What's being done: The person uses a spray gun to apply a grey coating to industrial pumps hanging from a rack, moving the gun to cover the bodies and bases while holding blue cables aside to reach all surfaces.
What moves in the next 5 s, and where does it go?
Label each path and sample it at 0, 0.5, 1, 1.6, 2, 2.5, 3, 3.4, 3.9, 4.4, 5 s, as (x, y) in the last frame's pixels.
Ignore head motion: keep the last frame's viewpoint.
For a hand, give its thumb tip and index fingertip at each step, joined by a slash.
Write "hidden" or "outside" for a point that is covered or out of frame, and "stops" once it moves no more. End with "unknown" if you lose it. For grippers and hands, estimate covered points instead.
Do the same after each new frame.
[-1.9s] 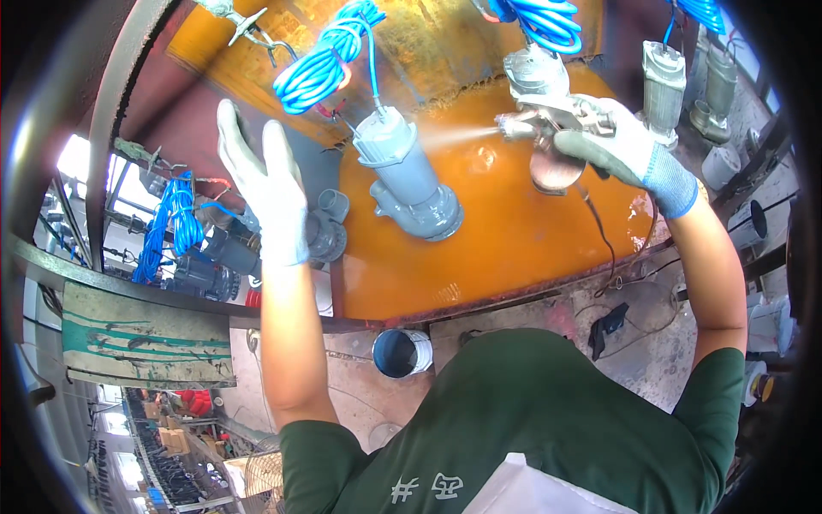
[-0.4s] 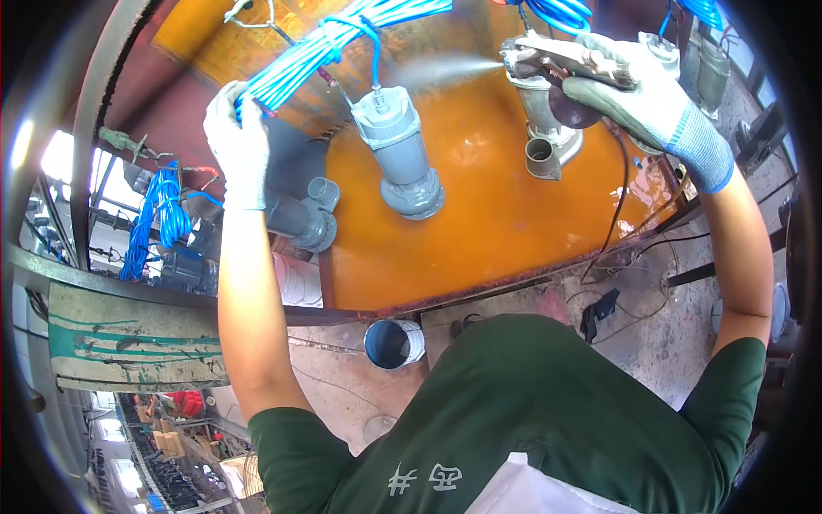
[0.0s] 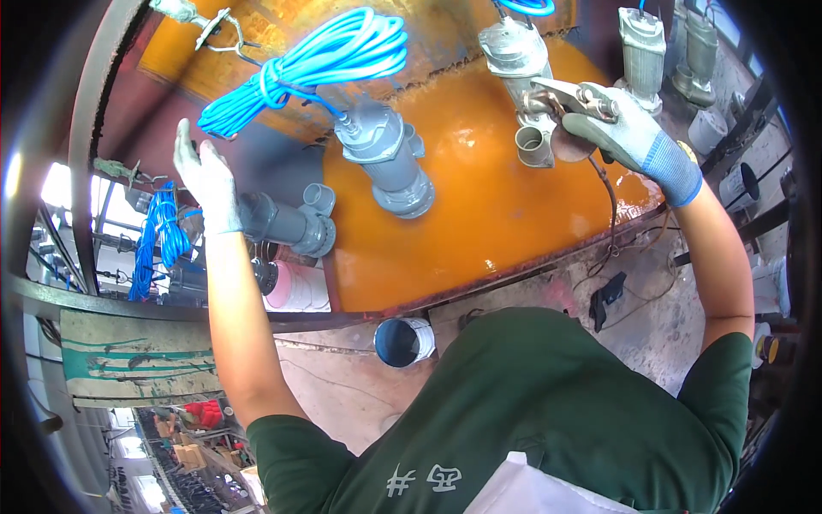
metal spray gun: (568, 109) (541, 120) (490, 118) (538, 120) (538, 108) (529, 197) (534, 217) (561, 201) (483, 71) (435, 56) (505, 185)
grey pump: (388, 157) (379, 163) (373, 159) (373, 162) (381, 163) (383, 159) (372, 158) (375, 164) (388, 172) (387, 157) (370, 159)
coiled blue cable: (306, 71) (272, 126) (277, 122) (242, 122) (246, 111) (251, 109) (245, 94) (264, 64) (279, 53) (280, 49) (252, 80)
left hand: (207, 137)/(188, 116) (242, 105)/(240, 80) (258, 117)/(252, 89) (222, 145)/(228, 128) (226, 149)/(225, 134) (244, 144)/(236, 125) (230, 151)/(229, 129) (221, 121)/(221, 115) (234, 107)/(238, 100) (238, 106)/(240, 97) (231, 134)/(227, 121)
right hand: (568, 124)/(563, 109) (554, 143)/(543, 129) (504, 146)/(497, 113) (547, 138)/(540, 126) (543, 146)/(548, 140) (548, 212)/(560, 186) (551, 242)/(557, 225) (568, 230)/(570, 217) (490, 88)/(445, 54) (465, 109)/(450, 79) (515, 201)/(502, 172)

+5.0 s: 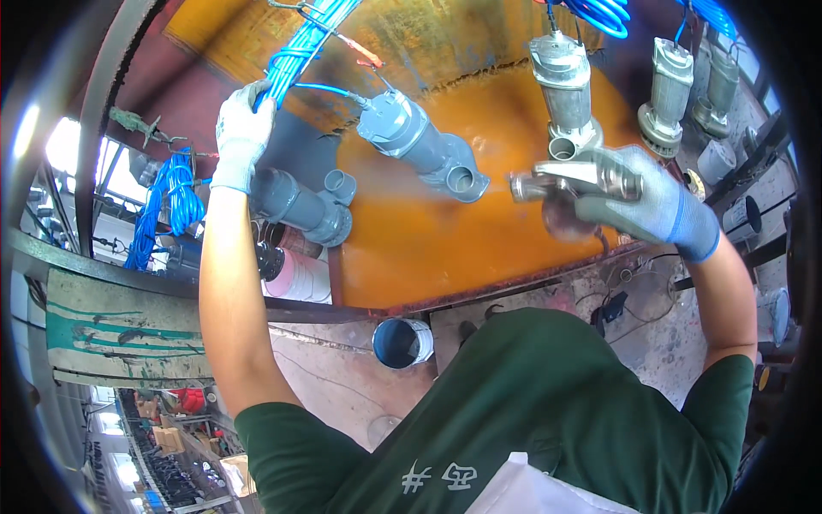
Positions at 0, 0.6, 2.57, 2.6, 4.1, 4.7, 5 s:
metal spray gun: (572, 184) (589, 226) (596, 126) (601, 147) hidden hidden hidden
coiled blue cable: (303, 46) (306, 60) (410, 15) stops
left hand: (271, 98)/(267, 85) (316, 109)/(300, 89) (406, 299)/(403, 290) (412, 314)/(409, 306) (445, 381)/(446, 381) (463, 361)/(454, 360) (456, 356)/(449, 359)
right hand: (581, 199)/(569, 172) (596, 249)/(590, 231) (615, 154)/(602, 127) (617, 167)/(604, 142) (614, 365)/(619, 364) (613, 372)/(620, 372) (612, 386)/(617, 391)

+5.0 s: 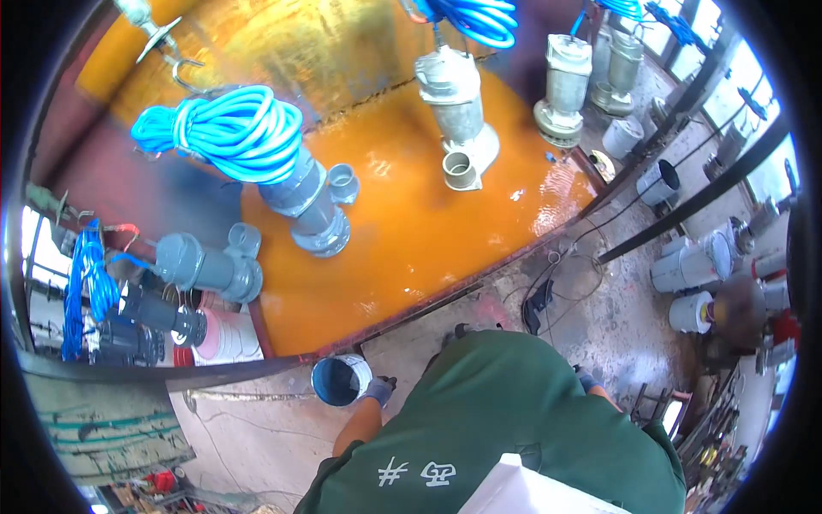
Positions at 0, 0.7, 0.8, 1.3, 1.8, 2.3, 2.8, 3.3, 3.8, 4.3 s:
metal spray gun: hidden (574, 310) (567, 299) (552, 249) (555, 246) (574, 221) (571, 236) (559, 239) (546, 225) (539, 212)
silver-grey pump: (457, 113) (457, 113) (457, 113) (457, 113) (449, 117) (468, 115) (462, 125) (453, 131) (457, 128) (439, 119)
coiled blue cable: (470, 18) (470, 18) (470, 18) (470, 18) (470, 18) (489, 1) outside outside outside outside
left hand: (398, 380)/(393, 384) (437, 266)/(436, 235) (451, 238)/(453, 207) (427, 167)/(413, 145) (411, 57)/(401, 54) (441, 41)/(424, 50) (432, 48)/(432, 51) (420, 51)/(421, 60) (405, 49)/(387, 56) (373, 71)/(362, 63)
right hand: (561, 371)/(568, 373) (567, 319)/(571, 315) (565, 307)/(568, 301) (552, 259)/(554, 253) (558, 252)/(559, 249) (572, 231)/(574, 231) (572, 245)/(572, 246) (561, 249)/(563, 247) (544, 235)/(543, 236) (538, 220)/(533, 222)

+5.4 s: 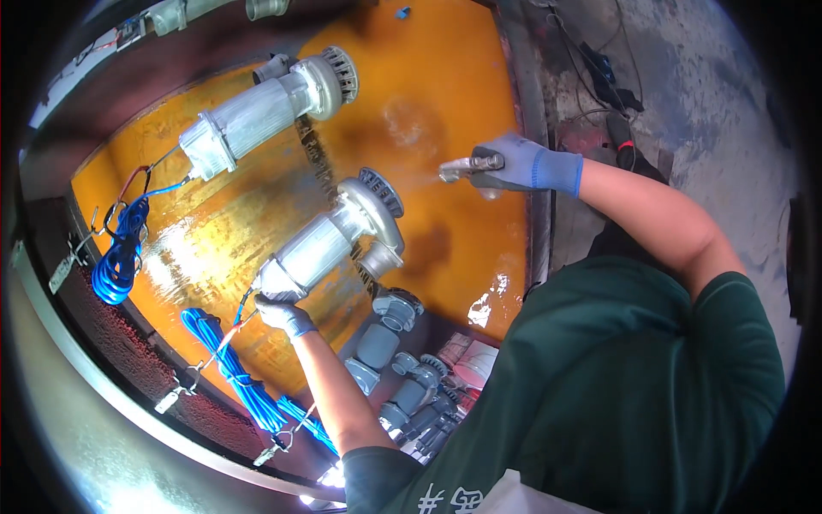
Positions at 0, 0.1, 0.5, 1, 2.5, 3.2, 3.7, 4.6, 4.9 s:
metal spray gun: (469, 166) (481, 174) (497, 166) (502, 141) (497, 226) (493, 219) (484, 195) (489, 163) (494, 189)
silver-grey pump: (329, 240) (328, 240) (310, 244) (311, 245) (317, 250) (334, 263) (336, 277) (335, 276) (332, 269)
coiled blue cable: (234, 370) (229, 366) (216, 365) (213, 360) (207, 349) (192, 355) (194, 363) (191, 362) (197, 357)
left hand: (253, 295)/(257, 286) (251, 298)/(257, 289) (251, 287)/(251, 281) (248, 283)/(243, 269) (270, 287)/(256, 277) (293, 292)/(275, 268) (301, 305)/(278, 289) (294, 300)/(278, 287) (265, 343)/(270, 321)
right hand: (475, 184)/(486, 175) (484, 188)/(491, 182) (502, 171)/(494, 177) (505, 154)/(498, 157) (507, 241)/(510, 225) (502, 230)/(505, 219) (489, 210)/(494, 204) (493, 180)/(495, 175) (501, 204)/(504, 188)

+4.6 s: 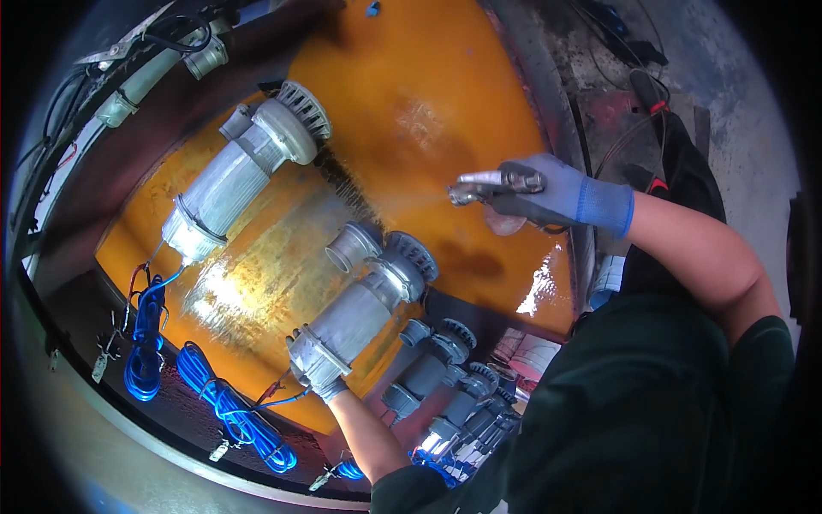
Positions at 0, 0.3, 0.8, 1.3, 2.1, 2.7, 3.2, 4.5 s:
metal spray gun: (493, 186) (505, 216) (498, 235) (507, 240) (474, 337) (364, 355) (361, 343) (362, 330)
silver-grey pump: (362, 311) (358, 304) (352, 303) (353, 297) (341, 274) (338, 287) (340, 282) (352, 288)
coiled blue cable: (236, 407) (241, 400) (245, 405) (262, 437) (290, 406) (294, 384) (290, 381) (259, 357)
left hand: (323, 342)/(307, 330) (301, 386)/(305, 363) (310, 365)/(309, 350) (294, 343)/(304, 324) (294, 343)/(295, 330) (292, 310)/(296, 304) (289, 303)/(289, 293) (306, 321)/(301, 305)
right hand: (500, 210)/(503, 198) (515, 234)/(517, 213) (510, 253)/(506, 232) (517, 268)/(523, 252) (492, 333)/(480, 317) (373, 362)/(354, 347) (375, 356)/(363, 340) (379, 340)/(369, 326)

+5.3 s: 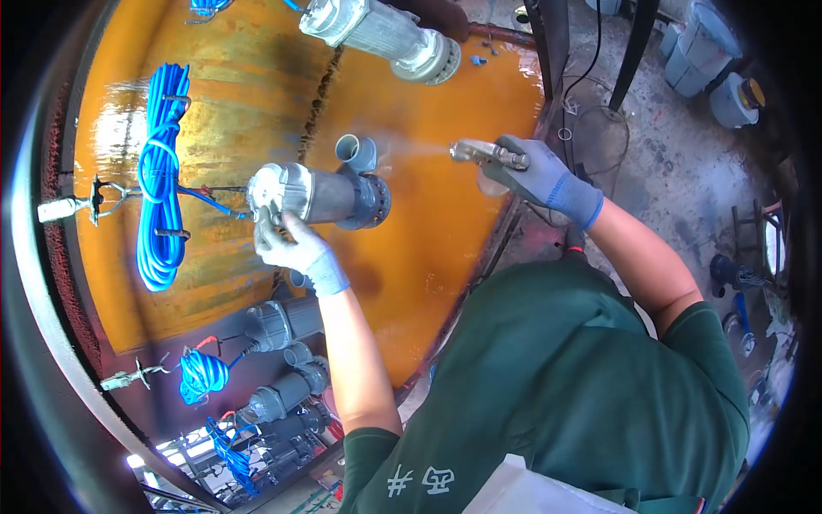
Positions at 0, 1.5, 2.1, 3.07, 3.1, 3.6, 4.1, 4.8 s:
metal spray gun: (488, 154) (477, 143) (426, 153) (346, 173) (344, 172) (345, 128) (370, 152) (373, 211)
silver-grey pump: (321, 195) (331, 174) (332, 170) (316, 185) (313, 186) (303, 184) (315, 185) (332, 172)
coiled blue cable: (162, 177) (159, 250) (161, 246) (176, 208) (176, 209) (182, 187) (204, 171) (173, 235)
left hand: (285, 212)/(262, 210) (275, 179)/(256, 183) (286, 174)/(255, 173) (285, 187)/(271, 187) (287, 188)/(272, 186) (279, 188)/(269, 181) (277, 161)/(255, 171) (285, 160)/(277, 162)
right hand: (485, 181)/(494, 172) (492, 169)/(499, 156) (451, 167)/(457, 147) (366, 191)/(372, 157) (363, 185)/(367, 151) (351, 148)/(363, 121) (386, 170)/(395, 153) (390, 226)/(392, 208)

